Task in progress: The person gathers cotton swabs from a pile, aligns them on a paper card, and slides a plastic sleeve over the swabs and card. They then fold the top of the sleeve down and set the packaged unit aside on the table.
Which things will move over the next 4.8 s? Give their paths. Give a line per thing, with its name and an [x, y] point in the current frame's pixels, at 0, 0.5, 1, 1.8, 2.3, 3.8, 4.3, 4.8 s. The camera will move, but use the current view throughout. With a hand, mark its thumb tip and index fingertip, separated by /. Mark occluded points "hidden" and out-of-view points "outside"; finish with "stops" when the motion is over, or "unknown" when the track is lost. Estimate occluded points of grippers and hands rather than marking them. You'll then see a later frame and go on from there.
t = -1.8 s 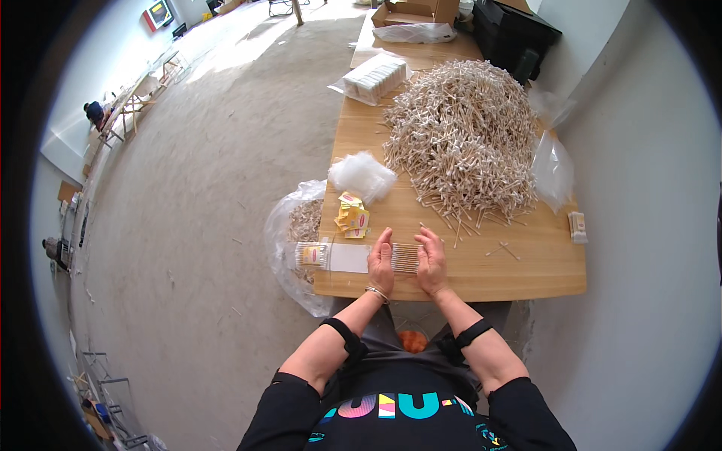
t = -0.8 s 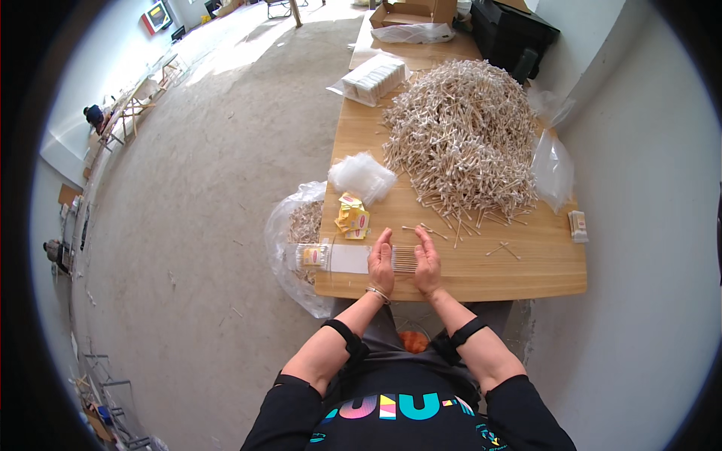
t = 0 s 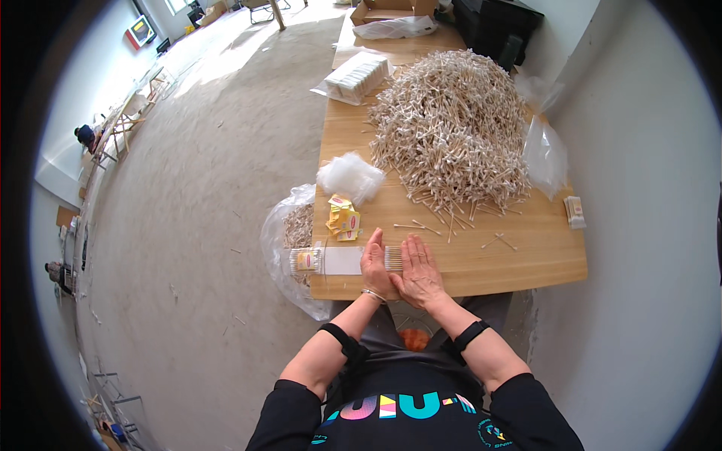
row of aligned cotton swabs: [394, 258] [393, 258] [392, 256] [392, 254] [392, 254] [392, 260] [363, 261] [355, 259]
left hand: [371, 243]/[377, 231] [392, 274]/[390, 256] [402, 295]/[399, 267] [404, 287]/[395, 260] [405, 283]/[394, 256] [392, 269]/[390, 250] [345, 250]/[348, 236] [344, 251]/[341, 233]

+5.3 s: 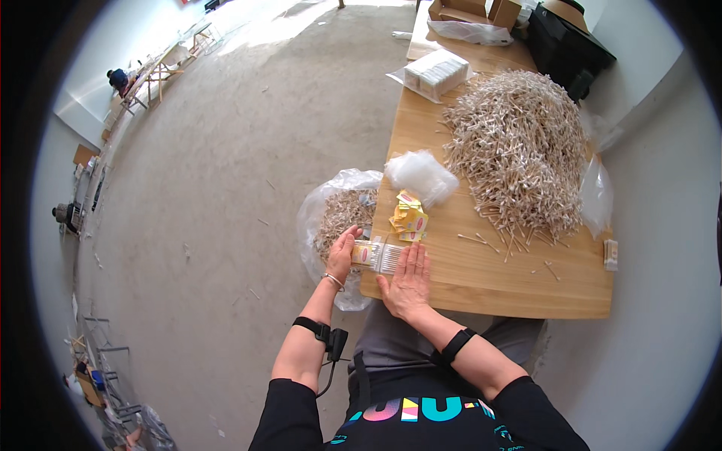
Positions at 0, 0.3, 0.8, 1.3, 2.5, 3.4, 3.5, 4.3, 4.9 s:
row of aligned cotton swabs: [389, 258] [381, 257] [383, 253] [376, 248] hidden hidden hidden hidden hidden
left hand: [350, 233]/[356, 226] [351, 235]/[361, 229] [354, 234]/[365, 231] [358, 234]/[371, 231] [364, 251]/[365, 251] [369, 249]/[368, 247] [365, 250]/[365, 247] [368, 252]/[368, 252] [366, 253]/[368, 254]
right hand: [379, 278]/[409, 247] [367, 278]/[399, 246] [376, 262]/[396, 234] [367, 252]/[379, 231] [366, 253]/[369, 234] [361, 254]/[366, 233] [361, 254]/[365, 233] stops

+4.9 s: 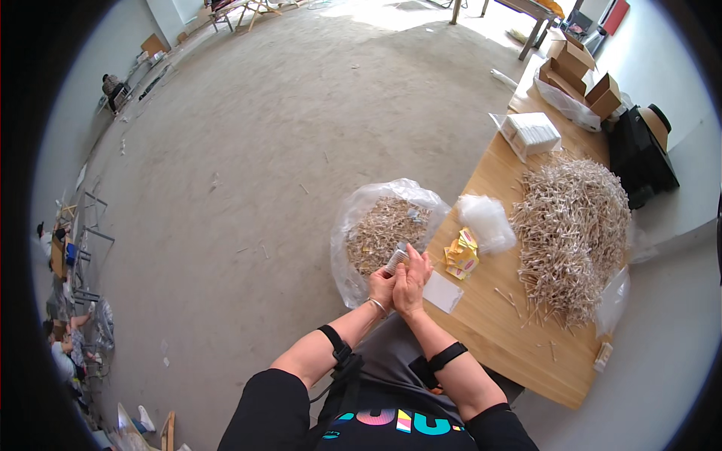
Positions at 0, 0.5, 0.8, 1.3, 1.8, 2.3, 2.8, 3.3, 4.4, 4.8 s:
swab packet with yellow label: [396, 262] [402, 256] [398, 257] [379, 248] [429, 275] [466, 339] [469, 334] [469, 331] [470, 336] [470, 328]
left hand: [402, 268]/[403, 269] [404, 249]/[405, 252] [408, 252]/[407, 257] [389, 241]/[385, 248] [439, 269]/[434, 271] [465, 357]/[471, 355] [471, 349]/[475, 346] [472, 347]/[475, 344] [473, 349]/[478, 343] [476, 339]/[482, 329]
right hand: [398, 265]/[409, 246] [401, 262]/[412, 247] [399, 262]/[415, 249] [378, 254]/[405, 239] [456, 271]/[447, 264] [465, 334]/[468, 326] [469, 342]/[476, 319] [478, 340]/[482, 338] [480, 343]/[483, 338] [480, 334]/[482, 331]

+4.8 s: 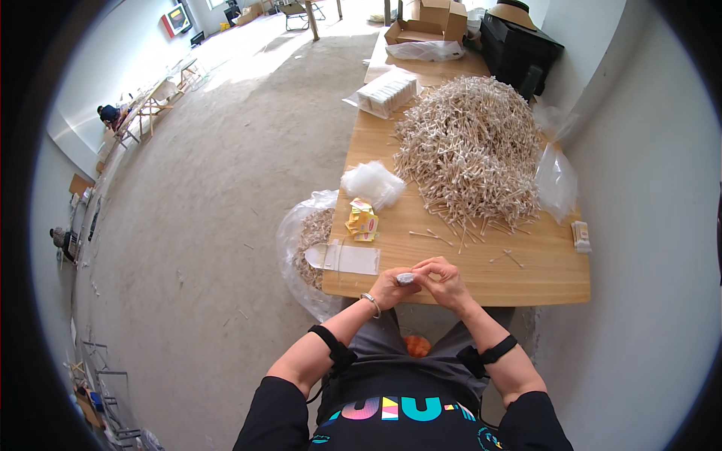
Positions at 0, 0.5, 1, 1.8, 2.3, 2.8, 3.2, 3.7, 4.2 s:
left hand: [421, 286]/[423, 275] [410, 277]/[408, 276] [410, 281]/[409, 272] [411, 283]/[412, 270] [410, 282]/[412, 271] [410, 283]/[414, 277] [405, 278]/[405, 272] [408, 278]/[405, 276] [414, 277]/[414, 275]

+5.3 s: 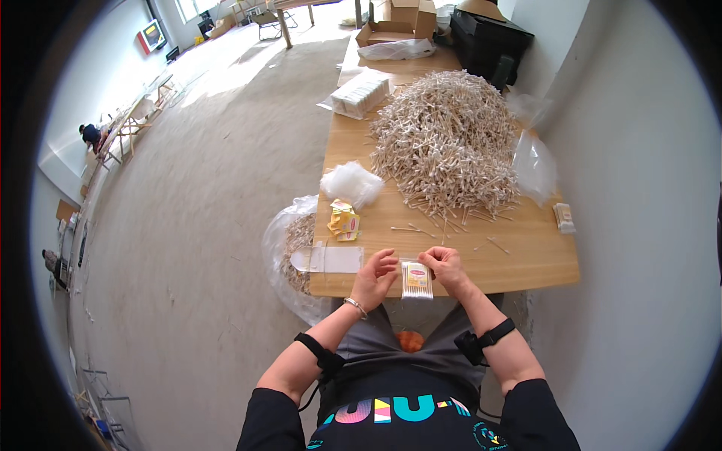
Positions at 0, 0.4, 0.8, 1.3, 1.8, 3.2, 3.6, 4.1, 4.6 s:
swab packet with yellow label: [416, 278] [420, 282] [435, 250] [550, 227] [571, 220] stops
empty clear plastic sleeve: hidden hidden hidden hidden hidden [378, 189] [381, 195] [366, 232] [338, 226]
left hand: [397, 274]/[392, 252] [409, 285]/[419, 273] [396, 278]/[396, 260] [384, 275]/[383, 269] [381, 277]/[379, 271] [400, 278]/[401, 273] [395, 271]/[391, 258] [358, 250]/[355, 246] [347, 249]/[341, 247]
right hand: [419, 254]/[420, 262] [414, 259]/[415, 269] [450, 242]/[451, 249] [545, 236]/[547, 239] [570, 227]/[569, 230] [384, 192]/[390, 179] [395, 200]/[394, 200] [360, 238]/[364, 243] [354, 240]/[361, 239]

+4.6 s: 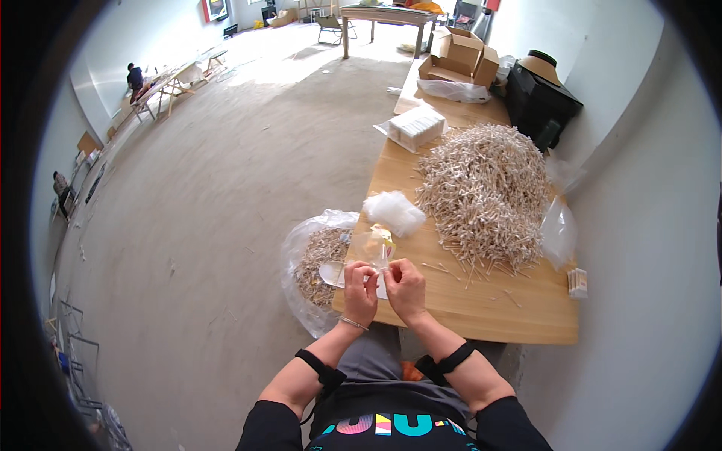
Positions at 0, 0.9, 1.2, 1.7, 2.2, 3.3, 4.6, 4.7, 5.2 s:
empty clear plastic sleeve: [373, 251] [327, 252] [300, 256] [317, 270] [320, 267] [326, 270] [336, 273] stops
few loose cotton swabs: [441, 269] [441, 269] [441, 269] [441, 269] [441, 269] [430, 266] [443, 298] stops
left hand: [377, 275]/[372, 272] [336, 274]/[338, 269] [309, 268]/[312, 269] [331, 281]/[329, 280] [335, 281]/[329, 278] [343, 284]/[321, 263] [427, 300]/[434, 284] stops
right hand: [386, 269]/[392, 269] [352, 265]/[354, 264] [324, 261]/[325, 260] [342, 266]/[342, 263] [345, 264]/[346, 265] [435, 273]/[438, 261] [496, 291]/[508, 286] [497, 294]/[509, 288] [478, 242]/[498, 225]

